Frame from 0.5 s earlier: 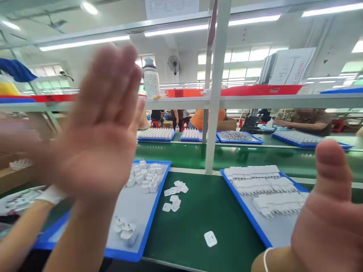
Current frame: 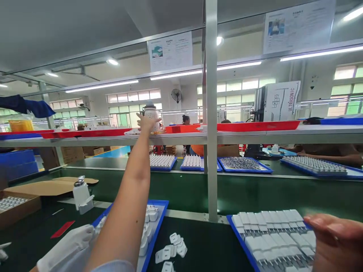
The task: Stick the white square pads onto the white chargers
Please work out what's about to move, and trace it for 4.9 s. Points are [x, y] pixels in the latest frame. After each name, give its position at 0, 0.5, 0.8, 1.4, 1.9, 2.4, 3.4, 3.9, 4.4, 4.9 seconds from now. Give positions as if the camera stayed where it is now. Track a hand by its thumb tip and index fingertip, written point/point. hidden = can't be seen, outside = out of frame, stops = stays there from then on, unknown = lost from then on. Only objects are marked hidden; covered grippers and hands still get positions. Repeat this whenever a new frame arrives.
speckled white water bottle: [151, 121] [139, 92] [142, 148] hidden hidden hidden hidden hidden hidden hidden
light blue bottle cap: [150, 104] [134, 67] [127, 108] hidden hidden outside outside outside outside outside
left hand: [156, 117]/[149, 116] [152, 100]/[124, 89] [156, 157]/[135, 137] unknown

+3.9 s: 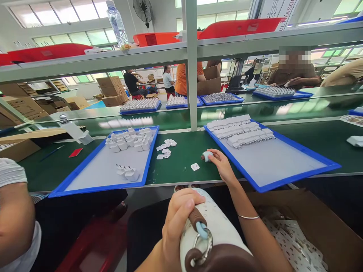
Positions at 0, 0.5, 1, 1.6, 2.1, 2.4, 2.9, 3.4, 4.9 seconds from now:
speckled white water bottle: [211, 233] [211, 232] [212, 229] [212, 230] [212, 230] [212, 231] [212, 229] [205, 213] [196, 202]
light blue bottle cap: [207, 156] [207, 156] [207, 157] [207, 157] [207, 157] [207, 156] [207, 156] [208, 154] [215, 171]
left hand: [187, 226]/[194, 202] [190, 219]/[200, 205] [186, 214]/[201, 203] [184, 214]/[202, 203] [185, 214]/[203, 203] [180, 212]/[202, 202] [183, 215]/[200, 202] [214, 225]/[186, 175] [205, 219]/[199, 174]
right hand: [208, 154]/[207, 151] [208, 154]/[207, 151] [208, 154]/[207, 151] [208, 154]/[207, 151] [208, 154]/[207, 151] [208, 154]/[207, 152] [207, 155]/[207, 151] [211, 152]/[208, 150] [206, 176]/[192, 168]

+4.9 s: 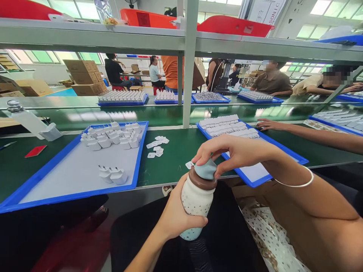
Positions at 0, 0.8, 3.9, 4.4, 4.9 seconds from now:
speckled white water bottle: [196, 202] [184, 181] outside stops
light blue bottle cap: [205, 168] [189, 168] outside stops
small yellowish item: [111, 22] hidden [170, 122] outside hidden
left hand: [208, 220]/[198, 173] [186, 185]/[176, 161] [172, 122]/[170, 119] [103, 17]/[100, 22] [118, 23]/[110, 14]
right hand: [212, 175]/[197, 168] [189, 162]/[196, 158] [197, 160]/[195, 167] unknown

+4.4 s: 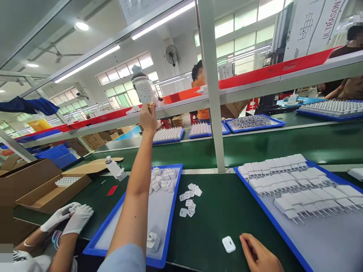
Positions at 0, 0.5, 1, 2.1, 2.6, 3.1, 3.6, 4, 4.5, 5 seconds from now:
left hand: [154, 107]/[153, 107] [163, 100]/[159, 97] [168, 98]/[163, 93] unknown

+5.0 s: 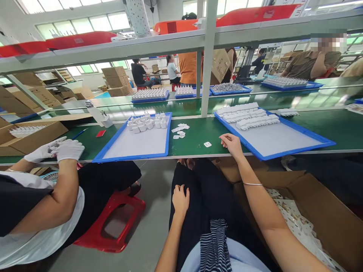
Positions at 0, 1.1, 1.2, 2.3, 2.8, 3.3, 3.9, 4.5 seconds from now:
left hand: [187, 188]/[183, 184] [224, 150]/[197, 119] [223, 148]/[195, 118] [206, 138]/[199, 128] [197, 135]/[200, 138] [189, 136]/[194, 149] [189, 136]/[193, 148] [196, 138]/[197, 147]
right hand: [219, 135]/[218, 134] [227, 136]/[221, 137] [224, 142]/[218, 139] [208, 136]/[205, 132] [214, 131]/[210, 132] [194, 132]/[198, 143] [191, 135]/[197, 143] [199, 134]/[196, 136]

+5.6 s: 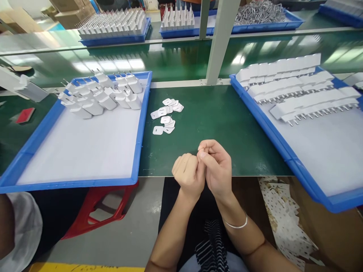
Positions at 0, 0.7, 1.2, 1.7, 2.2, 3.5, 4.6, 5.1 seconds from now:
bunch of white chargers: hidden hidden hidden [288, 108] [275, 107] [279, 95] [217, 150] [197, 152]
left hand: [198, 154]/[197, 175] [199, 155]/[199, 174] [198, 150]/[196, 168] [203, 154]/[205, 149] [193, 151]/[204, 152] [202, 152]/[200, 156] [210, 170]/[199, 140] [207, 159]/[193, 139]
right hand: [198, 152]/[200, 153] [200, 153]/[202, 155] [201, 154]/[202, 149] [276, 106]/[309, 93] [267, 106]/[284, 101] [270, 95]/[290, 90] [200, 157]/[228, 136] [196, 169]/[212, 139]

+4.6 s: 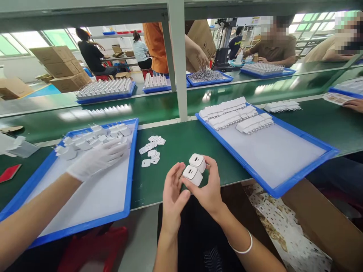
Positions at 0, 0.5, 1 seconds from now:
bunch of white chargers: [194, 170] [181, 175] [155, 190]
left hand: [189, 186]/[180, 165] [187, 179]/[177, 165] [164, 187]/[164, 171]
right hand: [183, 179]/[199, 158] [183, 190]/[186, 163] [174, 208]/[168, 174]

